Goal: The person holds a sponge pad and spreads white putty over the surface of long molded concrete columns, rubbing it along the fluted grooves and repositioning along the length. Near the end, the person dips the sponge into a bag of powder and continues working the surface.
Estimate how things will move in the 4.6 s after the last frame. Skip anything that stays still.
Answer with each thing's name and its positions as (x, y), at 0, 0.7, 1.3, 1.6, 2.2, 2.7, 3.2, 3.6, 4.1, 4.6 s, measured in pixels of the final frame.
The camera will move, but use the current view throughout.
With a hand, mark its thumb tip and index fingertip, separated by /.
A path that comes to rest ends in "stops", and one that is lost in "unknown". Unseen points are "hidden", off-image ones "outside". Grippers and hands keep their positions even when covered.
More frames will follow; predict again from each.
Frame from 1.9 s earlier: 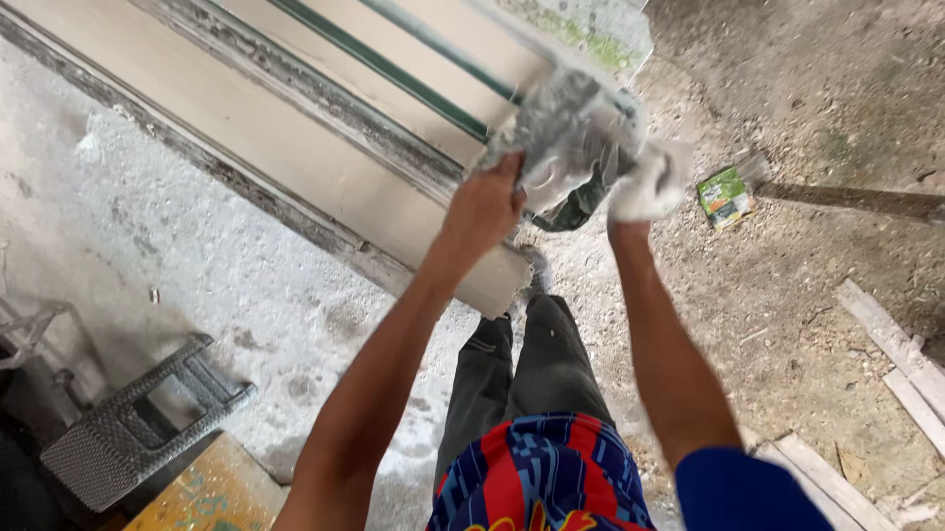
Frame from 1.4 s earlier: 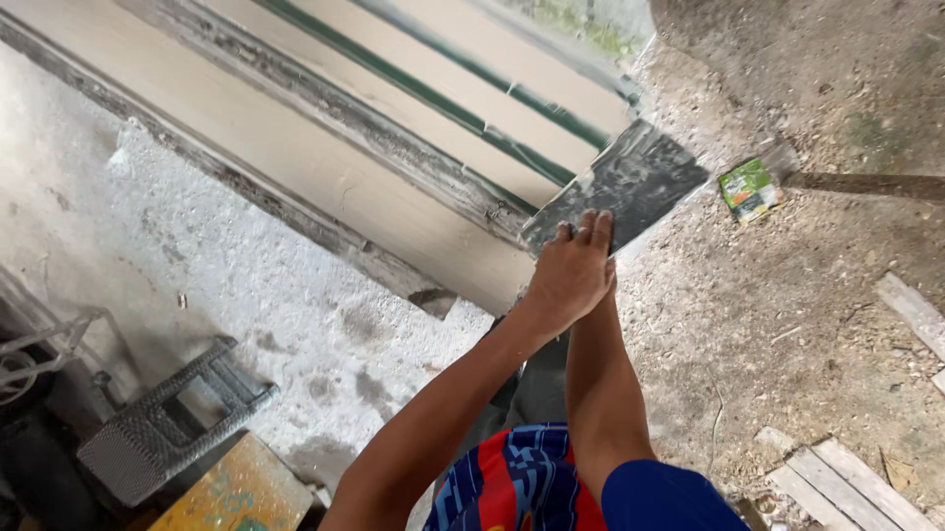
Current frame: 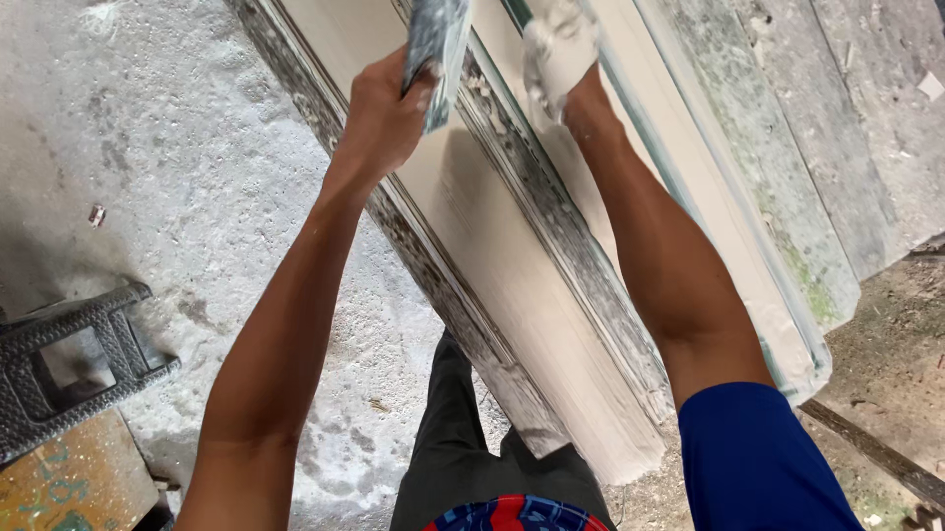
rectangular metal scraper plate: (437, 44) (570, 2) (684, 248) (736, 364) (819, 454) (742, 327) outside outside outside outside
left hand: (425, 76)/(439, 63) (554, 61)/outside (681, 310)/(649, 249) (730, 424)/(702, 358) (781, 506)/(803, 451) (688, 375)/(714, 330) outside outside outside outside
right hand: (549, 11)/(541, 30) (511, 20)/(508, 40) (637, 250)/(624, 260) (694, 356)/(676, 363) (810, 407)/(786, 400) outside/(928, 290) outside outside outside outside

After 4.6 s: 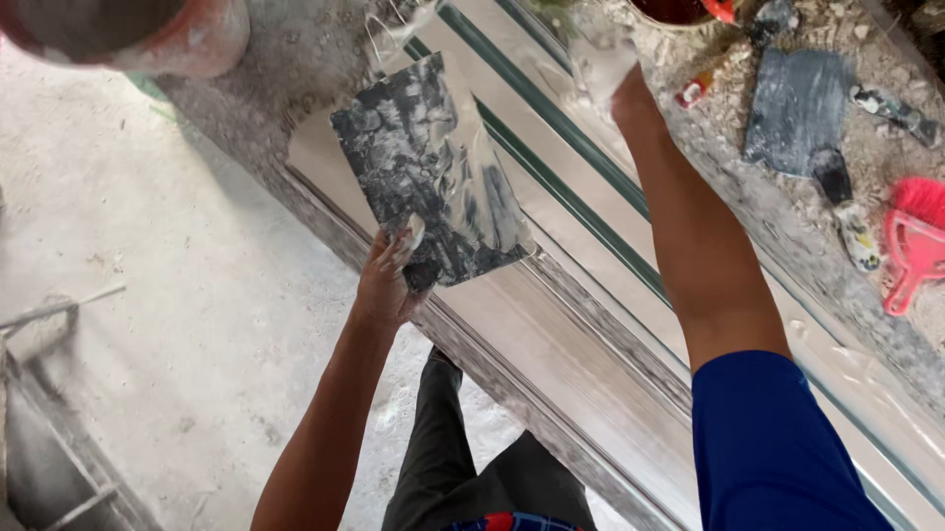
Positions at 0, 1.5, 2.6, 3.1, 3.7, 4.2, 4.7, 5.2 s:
rectangular metal scraper plate: (431, 170) (505, 69) (446, 81) outside (501, 84) (549, 4) outside outside
left hand: (408, 232)/(405, 215) (479, 104)/(486, 108) (383, 80)/(398, 86) outside/(384, 13) (454, 120)/(462, 137) (472, 22)/(495, 56) outside outside/(412, 2)
right hand: (589, 25)/(577, 38) (695, 180)/(606, 198) outside (531, 140)/(475, 151) outside (708, 65)/outside outside (670, 271)/(663, 268)

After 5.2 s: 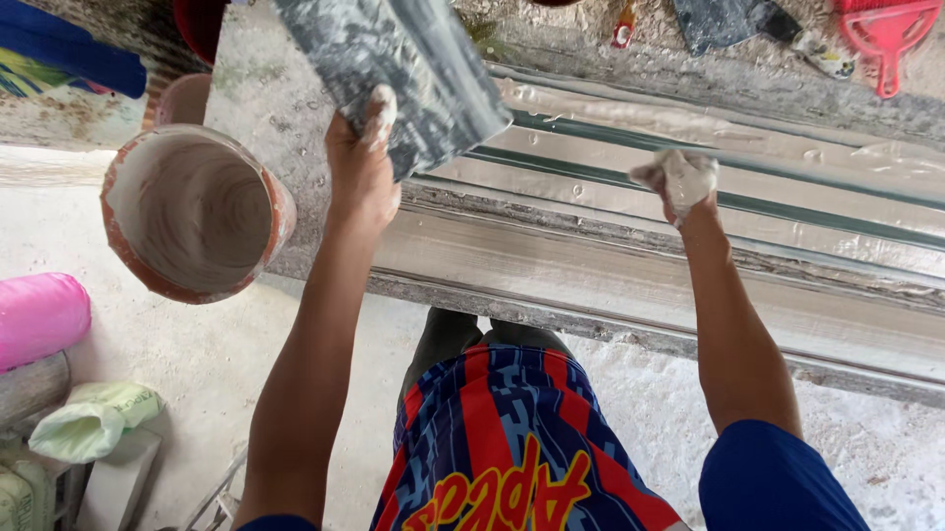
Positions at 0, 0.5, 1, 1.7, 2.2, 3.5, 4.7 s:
rectangular metal scraper plate: (399, 71) (423, 114) (527, 142) (686, 83) (763, 100) (743, 54) (504, 145)
left hand: (382, 102)/(386, 103) (415, 164)/(418, 167) (507, 195)/(505, 202) (614, 142)/(618, 114) (672, 139)/(680, 126) (678, 90)/(684, 87) (499, 188)/(492, 184)
right hand: (675, 162)/(668, 161) (660, 127)/(644, 149) (634, 116)/(592, 57) (662, 116)/(668, 69) (715, 171)/(719, 125) (924, 18)/outside (726, 77)/(724, 62)

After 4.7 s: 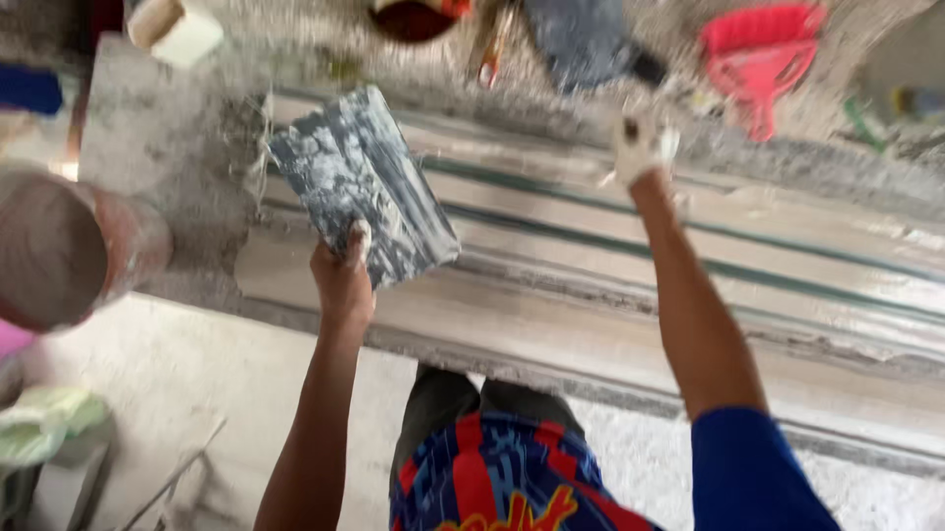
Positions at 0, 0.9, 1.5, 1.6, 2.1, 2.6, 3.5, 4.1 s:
rectangular metal scraper plate: (363, 184) (309, 290) (293, 313) (289, 315) (242, 283) (166, 139) (95, 112) (95, 112)
notched dark profile scraper plate: (579, 37) (577, 6) outside outside outside (507, 226) (218, 265) (137, 201)
left hand: (361, 227)/(360, 221) (314, 325)/(316, 317) (299, 348)/(305, 344) (295, 348)/(301, 344) (243, 312)/(247, 311) (174, 153)/(168, 142) (233, 144)/(253, 142) (354, 237)/(311, 195)
right hand: (619, 114)/(618, 99) (567, 31)/(570, 30) outside outside (697, 9)/(699, 15) (609, 246)/(613, 251) (399, 263)/(414, 261) (319, 191)/(332, 180)

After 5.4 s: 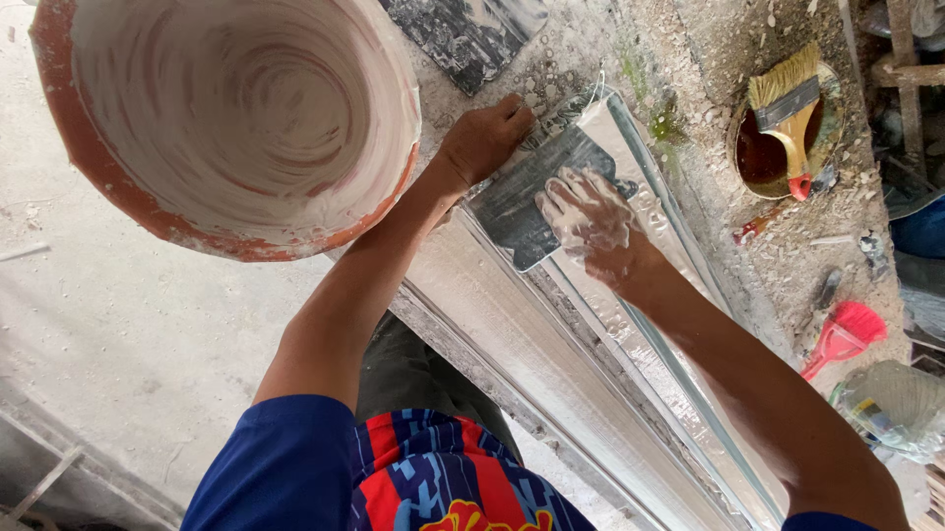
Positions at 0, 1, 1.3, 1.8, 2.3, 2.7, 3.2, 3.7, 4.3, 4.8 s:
notched dark profile scraper plate: (543, 195) (551, 190) (577, 231) (580, 235) (572, 227) (550, 205) (550, 191) (564, 214) (597, 242) (585, 249)
left hand: (532, 122)/(528, 112) (534, 130)/(524, 125) (526, 127)/(526, 124) (540, 170)/(545, 102) (544, 165)/(546, 95) (536, 131)/(533, 119) (531, 128)/(527, 117) (531, 130)/(529, 118) (542, 124)/(542, 110) (533, 196)/(532, 169)
right hand: (563, 231)/(547, 193) (614, 186)/(592, 177) (619, 226)/(613, 193) (591, 266)/(577, 244) (585, 258)/(567, 238) (566, 246)/(547, 221) (571, 227)/(549, 199) (580, 247)/(560, 219) (597, 290)/(594, 249) (597, 279)/(581, 253)

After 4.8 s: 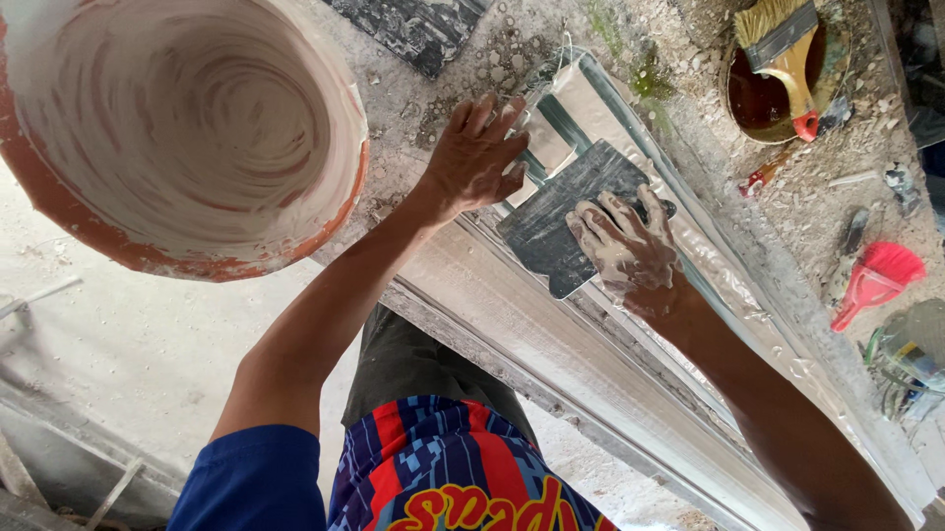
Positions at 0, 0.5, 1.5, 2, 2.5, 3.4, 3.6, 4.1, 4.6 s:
notched dark profile scraper plate: (579, 217) (558, 190) (535, 168) (531, 166) (546, 176) (523, 149) (536, 166) (544, 181) (540, 185)
left hand: (521, 168)/(516, 140) (521, 166)/(518, 141) (511, 95)/(508, 82) (508, 89)/(504, 79) (507, 90)/(503, 77) (495, 78)/(493, 71) (492, 75)/(493, 63) (496, 80)/(496, 70) (496, 78)/(498, 60)
right hand: (595, 247)/(575, 222) (572, 225)/(554, 204) (559, 216)/(537, 184) (558, 207)/(530, 172) (569, 216)/(542, 184) (552, 183)/(523, 144) (565, 196)/(533, 153) (574, 212)/(544, 184) (562, 216)/(533, 183)

